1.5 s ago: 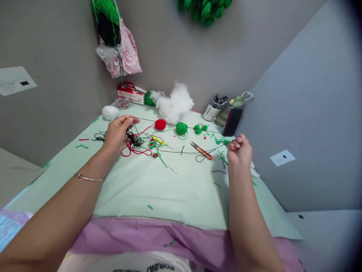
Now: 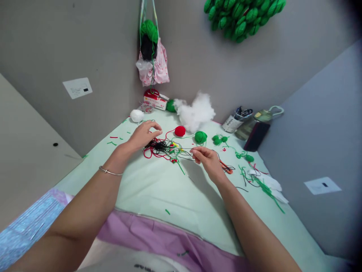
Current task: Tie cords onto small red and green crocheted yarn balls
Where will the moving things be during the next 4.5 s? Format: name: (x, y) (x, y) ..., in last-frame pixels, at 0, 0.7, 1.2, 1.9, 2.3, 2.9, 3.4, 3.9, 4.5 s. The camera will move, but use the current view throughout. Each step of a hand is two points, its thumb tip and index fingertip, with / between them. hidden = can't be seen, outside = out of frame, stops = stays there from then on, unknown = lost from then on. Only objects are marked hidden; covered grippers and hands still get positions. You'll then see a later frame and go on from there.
tangle of black and red yarn: (157, 145) (139, 126) (140, 135) stops
long black yarn strand: (187, 150) (218, 161) (223, 160) (267, 178) (203, 154) (202, 153) (205, 166) (209, 169) (209, 172)
orange thread snips: (226, 168) (226, 168) (226, 168) (226, 168) (226, 168) (226, 163) (225, 169) (240, 170) (248, 158)
left hand: (163, 133)/(162, 133) (127, 111)/(127, 113) (185, 153)/(185, 153) (169, 119)/(167, 121) (166, 118)/(166, 116) (179, 107)/(178, 105) (189, 129)/(187, 129) (186, 127)/(185, 125) (190, 137)/(188, 136)
right hand: (192, 151)/(191, 153) (249, 143)/(248, 146) (245, 142)/(239, 145) outside (253, 165)/(253, 167) (229, 169)/(227, 170) (224, 170)/(220, 171) (238, 175)/(231, 168) (240, 158)/(228, 157)

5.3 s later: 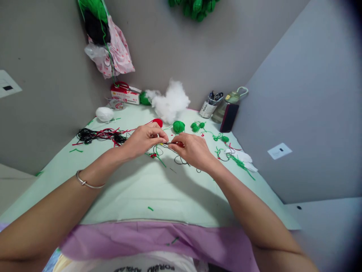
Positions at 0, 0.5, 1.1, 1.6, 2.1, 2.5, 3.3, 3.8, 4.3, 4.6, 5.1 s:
long black yarn strand: (180, 159) (184, 159) (183, 158) (194, 159) (190, 161) (186, 156) (209, 164) (210, 164) (179, 156) (178, 158) (210, 165)
thin metal needle: (173, 171) (173, 171) (173, 171) (175, 172) (176, 152) (166, 145) (168, 146) (172, 141) (178, 137) (173, 139) (170, 141)
left hand: (168, 140)/(168, 145) (120, 105)/(116, 100) (159, 141)/(157, 143) (173, 168)/(172, 173) (178, 153)/(177, 152) (170, 142)/(168, 143) (166, 137)/(165, 141) (170, 146)/(169, 157) (160, 137)/(159, 137) (173, 147)/(173, 143) (170, 143)/(171, 154)
right hand: (170, 145)/(172, 149) (185, 145)/(183, 146) (179, 138)/(179, 139) (199, 133)/(199, 133) (179, 146)/(178, 149) (192, 135)/(190, 134) (171, 145)/(173, 149) (173, 144)/(176, 150) (180, 139)/(181, 144) (175, 143)/(176, 147) (170, 146)/(172, 149)

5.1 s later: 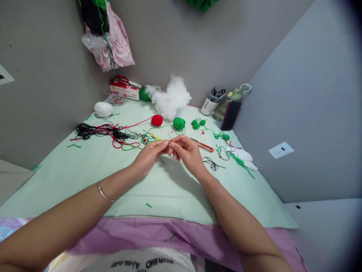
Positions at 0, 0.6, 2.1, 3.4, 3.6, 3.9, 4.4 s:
left hand: (169, 140)/(171, 151) (167, 139)/(167, 140) (167, 145)/(175, 140) (166, 145)/(174, 139) stops

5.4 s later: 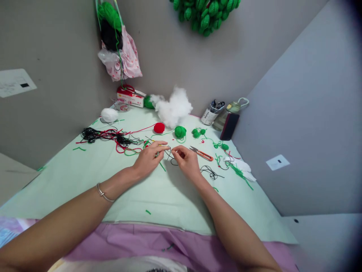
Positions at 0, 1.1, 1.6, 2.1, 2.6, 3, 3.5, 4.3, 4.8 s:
long black yarn strand: (210, 172) (171, 149) (188, 146) (190, 143) (191, 135) (177, 136) (173, 163) (173, 155) (187, 155)
left hand: (164, 152)/(171, 151) (134, 125)/(133, 125) (168, 158)/(167, 165) (151, 148)/(147, 152) (121, 122)/(118, 127) (89, 116)/(90, 127) (156, 154)/(158, 155) (164, 146)/(163, 151) (155, 139)/(151, 146)
right hand: (173, 152)/(172, 154) (185, 150)/(183, 152) (222, 136)/(224, 140) (239, 138)/(245, 141) (267, 144)/(262, 143) (245, 142)/(247, 141) (203, 149)/(205, 152) (207, 138)/(207, 132) (242, 141)/(245, 142)

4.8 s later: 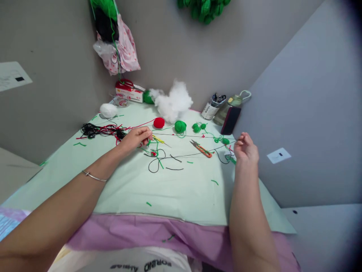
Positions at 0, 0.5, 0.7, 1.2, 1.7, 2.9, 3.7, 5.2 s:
long black yarn strand: (187, 150) (187, 153) (188, 154) (170, 157) (172, 155) (169, 146) (168, 142) (168, 142)
left hand: (154, 134)/(151, 140) (158, 142)/(157, 138) (159, 151)/(156, 152) (167, 148)/(165, 150) (170, 148)/(165, 152) (166, 147)/(168, 150) (164, 140)/(156, 138) (164, 140)/(154, 138)
right hand: (243, 134)/(246, 135) (255, 140)/(259, 139) (246, 136)/(251, 133) (170, 148)/(166, 146) (172, 146)/(172, 149) (171, 148)/(167, 151) (173, 146)/(174, 152) (171, 147)/(171, 153)

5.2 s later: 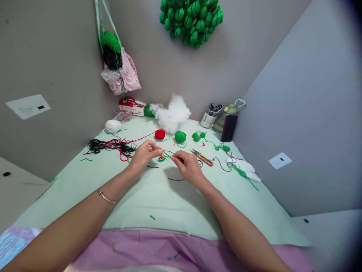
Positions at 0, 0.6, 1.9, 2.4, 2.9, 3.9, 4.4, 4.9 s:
long black yarn strand: (169, 153) (181, 146) (150, 176) (150, 176) (150, 176) (153, 171) stops
small green crocheted ball: (226, 148) (226, 148) (227, 146) (182, 145) (160, 146) (163, 153) stops
left hand: (165, 152)/(156, 150) (121, 122)/(113, 121) (148, 163)/(151, 167) (181, 141)/(181, 145) (159, 137)/(161, 143) (161, 146)/(161, 148) (165, 149)/(161, 152) (163, 150)/(161, 152)
right hand: (172, 158)/(172, 163) (257, 133)/(258, 130) (227, 149)/(225, 148) (186, 143)/(185, 145) (170, 145)/(167, 144) (169, 154)/(165, 155) (168, 156)/(166, 158) (166, 157)/(165, 157)

